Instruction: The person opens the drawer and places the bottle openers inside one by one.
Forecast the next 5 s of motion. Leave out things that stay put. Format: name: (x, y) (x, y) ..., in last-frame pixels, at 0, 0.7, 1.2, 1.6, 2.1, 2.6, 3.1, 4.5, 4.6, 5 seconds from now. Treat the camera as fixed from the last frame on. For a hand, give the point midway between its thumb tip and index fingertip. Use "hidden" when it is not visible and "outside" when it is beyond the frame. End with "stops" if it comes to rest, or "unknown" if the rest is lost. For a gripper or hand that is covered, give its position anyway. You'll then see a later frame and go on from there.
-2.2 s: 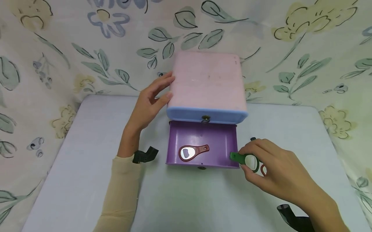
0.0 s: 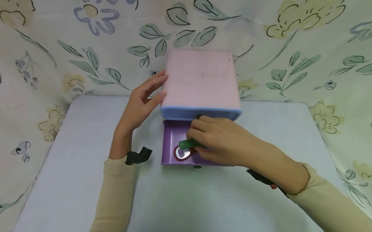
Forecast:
green bottle opener: (191, 143) (194, 145) (203, 157) stops
right hand: (195, 145) (200, 147) (204, 145) (209, 143) (216, 150) (221, 171) (200, 190) (192, 177) (192, 175) (192, 171)

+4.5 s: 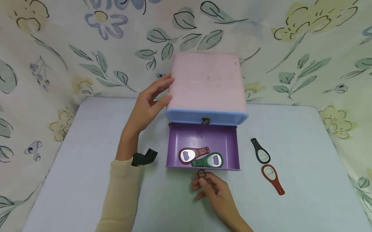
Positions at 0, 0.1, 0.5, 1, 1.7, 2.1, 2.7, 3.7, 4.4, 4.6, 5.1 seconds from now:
purple drawer with ring pull: (203, 148) (203, 147) (203, 146) (203, 140) (203, 133) (203, 130) stops
right hand: (197, 180) (197, 178) (197, 174) (197, 161) (197, 142) (196, 136) (197, 133) (201, 144) (195, 145) stops

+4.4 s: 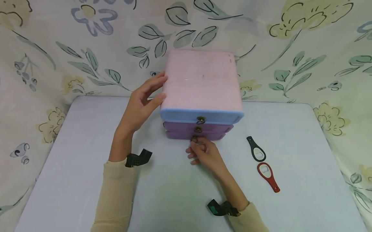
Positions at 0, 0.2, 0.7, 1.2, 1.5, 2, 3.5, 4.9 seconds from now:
purple drawer with ring pull: (195, 136) (195, 136) (195, 136) (195, 137) (195, 140) (195, 143) (194, 152) (195, 154)
right hand: (191, 145) (190, 142) (191, 142) (191, 147) (192, 152) (193, 162) (192, 180) (192, 186)

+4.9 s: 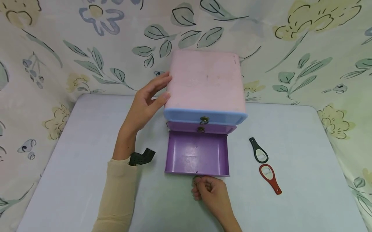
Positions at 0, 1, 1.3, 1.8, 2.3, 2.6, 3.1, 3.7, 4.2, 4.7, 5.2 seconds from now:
red bottle opener: (270, 178) (270, 178) (270, 178) (270, 177) (270, 177) (269, 176) (268, 175) (265, 172) (266, 173) (266, 173) (255, 167)
right hand: (194, 186) (232, 185) (254, 177) (267, 175) (271, 175) (270, 175) (268, 176) (266, 175) (265, 173) (261, 174) (250, 170)

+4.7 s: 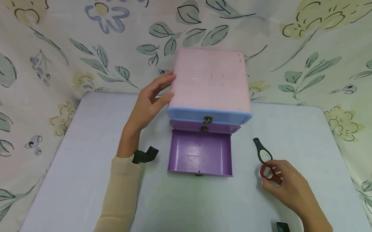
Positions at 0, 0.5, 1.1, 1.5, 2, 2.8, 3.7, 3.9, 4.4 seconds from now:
red bottle opener: (270, 174) (260, 168) (246, 160) (235, 154) (219, 151) (198, 150) (198, 154) stops
right hand: (265, 175) (254, 171) (239, 164) (229, 157) (214, 153) (194, 152) (214, 153) (220, 153) (253, 144)

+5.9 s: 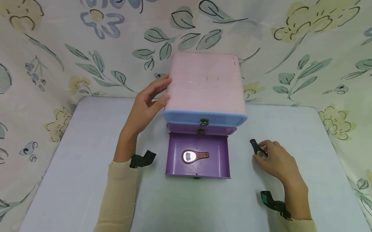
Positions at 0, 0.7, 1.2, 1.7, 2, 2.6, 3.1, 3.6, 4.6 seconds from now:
black bottle opener: (259, 150) (258, 151) (257, 153) (256, 150) (254, 151) (238, 156) (220, 157) (203, 155) (193, 154)
right hand: (258, 153) (259, 157) (258, 158) (257, 154) (254, 154) (238, 159) (221, 159) (207, 156) (192, 157)

